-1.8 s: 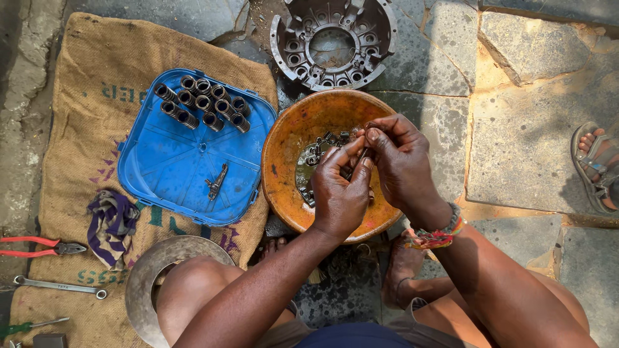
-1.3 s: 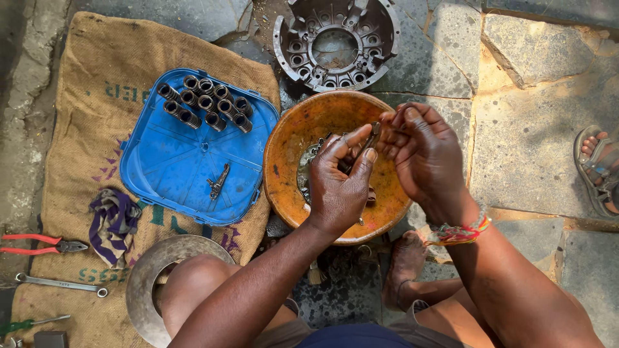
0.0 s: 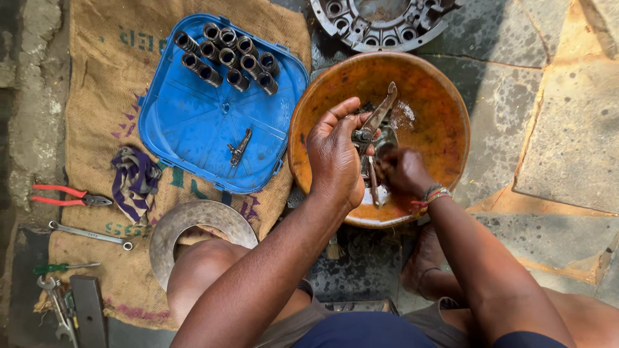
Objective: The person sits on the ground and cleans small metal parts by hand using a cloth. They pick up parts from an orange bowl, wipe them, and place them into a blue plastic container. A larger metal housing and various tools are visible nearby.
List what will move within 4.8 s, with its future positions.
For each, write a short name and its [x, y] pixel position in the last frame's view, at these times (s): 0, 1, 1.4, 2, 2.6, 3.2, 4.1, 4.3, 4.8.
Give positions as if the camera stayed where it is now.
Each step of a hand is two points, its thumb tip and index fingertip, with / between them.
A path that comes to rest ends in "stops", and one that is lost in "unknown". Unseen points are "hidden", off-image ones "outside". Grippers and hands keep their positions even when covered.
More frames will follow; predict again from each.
dark metal clutch lever: [375, 119] [361, 133] [362, 134] [387, 153] [400, 149] [398, 145] [393, 141] [395, 141] [399, 144]
small wet brown rag: [383, 168] [371, 115] [377, 121] [429, 139] [436, 141] [420, 165] [426, 157] [425, 155] [427, 150]
left hand: [354, 118]/[357, 104] [353, 129]/[361, 114] [352, 129]/[367, 117] [370, 149]/[385, 133] [381, 149]/[399, 129] [377, 140]/[392, 114] [374, 137]/[385, 116] [377, 138]/[387, 117] [384, 140]/[394, 122]
right hand: [386, 166]/[384, 159] [370, 131]/[373, 119] [377, 132]/[374, 124] [436, 137]/[436, 126] [443, 151]/[439, 135] [419, 178]/[421, 161] [428, 162]/[426, 148] [430, 162]/[430, 148] [433, 157]/[433, 146]

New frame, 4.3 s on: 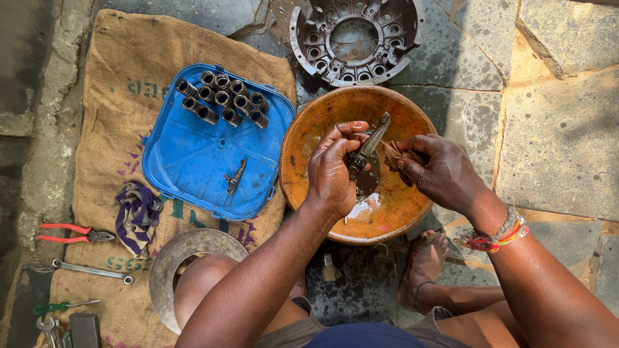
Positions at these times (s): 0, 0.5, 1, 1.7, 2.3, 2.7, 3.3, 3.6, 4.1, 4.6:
dark metal clutch lever: [368, 146] [372, 148] [380, 147] [385, 156] [382, 156] [383, 160] [389, 158] [390, 158] [388, 153] [380, 154]
small reddish-brown sandpaper piece: hidden hidden [419, 141] [400, 137] [408, 139] [395, 151] [399, 137] [399, 134] [394, 148] [390, 145]
small wet brown rag: [397, 157] [397, 152] [379, 173] hidden hidden hidden hidden hidden hidden hidden
left hand: [353, 144]/[360, 126] [359, 146]/[366, 130] [380, 153]/[380, 133] [393, 161]/[386, 146] [382, 164]/[387, 141] [384, 166]/[384, 156] [386, 168]/[388, 159] [391, 163]/[382, 161] [386, 162]/[376, 162] [381, 163]/[370, 159]
right hand: [402, 163]/[403, 152] [405, 159]/[406, 150] [418, 143]/[408, 130] [409, 141]/[398, 127] [420, 140]/[406, 129] [401, 151]/[389, 144] [396, 139]/[390, 150] [396, 138]/[393, 147] [398, 145]/[391, 146] [394, 142]/[387, 143]

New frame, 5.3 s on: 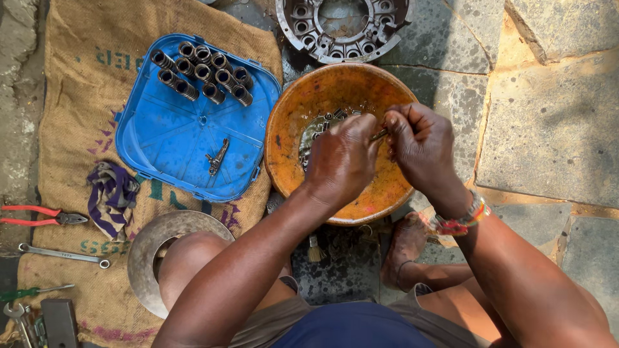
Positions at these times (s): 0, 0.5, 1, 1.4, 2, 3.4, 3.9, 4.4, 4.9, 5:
small reddish-brown sandpaper piece: [389, 120] [381, 128] [382, 123] [405, 119] [390, 113] [384, 119] [387, 131] [416, 108] [405, 122] [406, 123]
left hand: [377, 138]/[371, 138] [370, 145]/[370, 134] [372, 142]/[361, 138] [376, 145]/[372, 134] [378, 143]/[370, 139] [374, 147]/[367, 142] [377, 148]/[371, 140] [380, 135]/[388, 127] [377, 131]/[387, 121] [378, 131]/[388, 120]
right hand: [387, 120]/[384, 127] [384, 122]/[384, 126] [389, 121]/[381, 126] [412, 117]/[391, 122] [391, 117]/[384, 123] [384, 125]/[380, 124] [388, 127]/[384, 123] [424, 103]/[415, 93] [412, 115]/[409, 109] [413, 114]/[408, 108]

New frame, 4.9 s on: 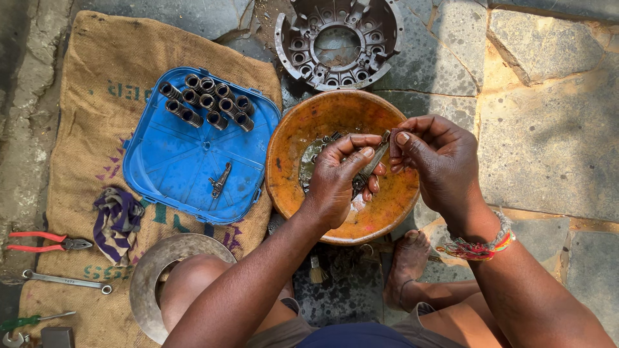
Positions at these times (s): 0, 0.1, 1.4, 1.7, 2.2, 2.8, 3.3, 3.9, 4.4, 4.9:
dark metal clutch lever: [372, 162] [373, 162] [369, 154] [369, 153] [373, 147] [365, 147] [369, 150] [381, 152] [373, 148] [362, 151]
small reddish-brown sandpaper piece: [396, 143] [396, 144] [372, 122] [372, 122] [379, 119] [380, 115] [366, 124] [377, 109] [379, 129] [388, 127]
left hand: [370, 151]/[380, 142] [371, 151]/[380, 141] [368, 155]/[366, 152] [369, 152]/[367, 152] [373, 152]/[369, 147] [359, 144]/[360, 143] [370, 150]/[370, 152] [380, 158]/[380, 155] [368, 148]/[368, 147] [358, 141]/[360, 125]
right hand: [402, 136]/[398, 131] [402, 136]/[398, 130] [371, 127]/[365, 131] [374, 124]/[367, 130] [382, 120]/[375, 122] [389, 111]/[374, 113] [369, 122]/[367, 124] [384, 111]/[378, 115] [388, 134]/[379, 120] [394, 121]/[388, 116]

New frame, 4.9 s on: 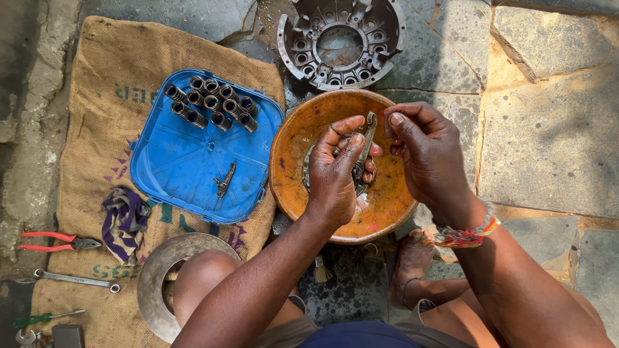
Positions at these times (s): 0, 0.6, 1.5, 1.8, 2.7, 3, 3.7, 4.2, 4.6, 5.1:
dark metal clutch lever: [365, 148] [368, 147] [370, 152] [368, 151] [356, 145] [357, 147] [369, 155] [373, 161] stops
small reddish-brown sandpaper piece: [390, 124] [375, 143] [389, 130] [386, 134] [379, 152] [382, 147] [396, 138] [390, 141] [400, 134] [406, 138]
left hand: [360, 138]/[362, 123] [367, 141]/[370, 120] [360, 147]/[371, 122] [356, 149]/[367, 124] [347, 131]/[356, 116] [352, 132]/[358, 124] [370, 145]/[373, 136] [374, 144]/[381, 143] [371, 143]/[383, 147] [368, 141]/[378, 141]
right hand: [395, 117]/[390, 112] [383, 135]/[382, 132] [394, 121]/[396, 115] [389, 128]/[391, 120] [383, 150]/[382, 142] [387, 145]/[387, 139] [399, 136]/[395, 125] [394, 139]/[390, 129] [401, 134]/[400, 124] [407, 132]/[407, 121]

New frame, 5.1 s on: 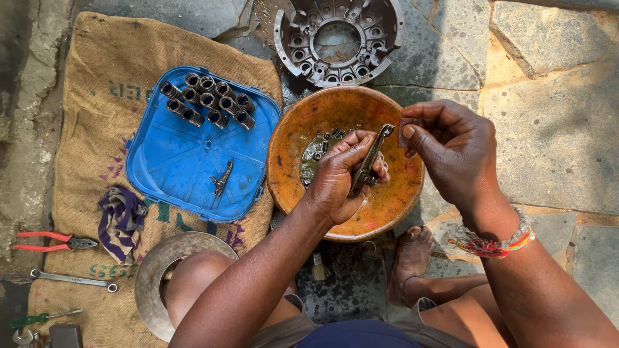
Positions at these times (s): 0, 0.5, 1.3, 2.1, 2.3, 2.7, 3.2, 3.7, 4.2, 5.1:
dark metal clutch lever: [370, 159] [370, 153] [362, 159] [365, 153] [356, 158] [365, 152] [354, 165] [356, 163] [355, 160] [354, 154]
small reddish-brown sandpaper piece: [405, 134] [388, 138] [368, 166] [377, 130] [362, 163] [379, 124] [368, 161] [364, 170] [367, 159] [368, 153]
left hand: [366, 138]/[377, 138] [372, 142]/[377, 122] [361, 139]/[366, 123] [359, 138]/[371, 124] [356, 138]/[364, 123] [360, 140]/[370, 125] [352, 141]/[367, 128] [357, 142]/[367, 128] [354, 137]/[365, 123] [355, 132]/[365, 116]
right hand: [406, 128]/[406, 117] [393, 131]/[392, 124] [382, 144]/[377, 138] [383, 131]/[382, 125] [373, 145]/[371, 141] [383, 135]/[382, 130] [370, 161]/[369, 155] [370, 158]/[370, 154] [374, 147]/[375, 142] [376, 135]/[373, 135]

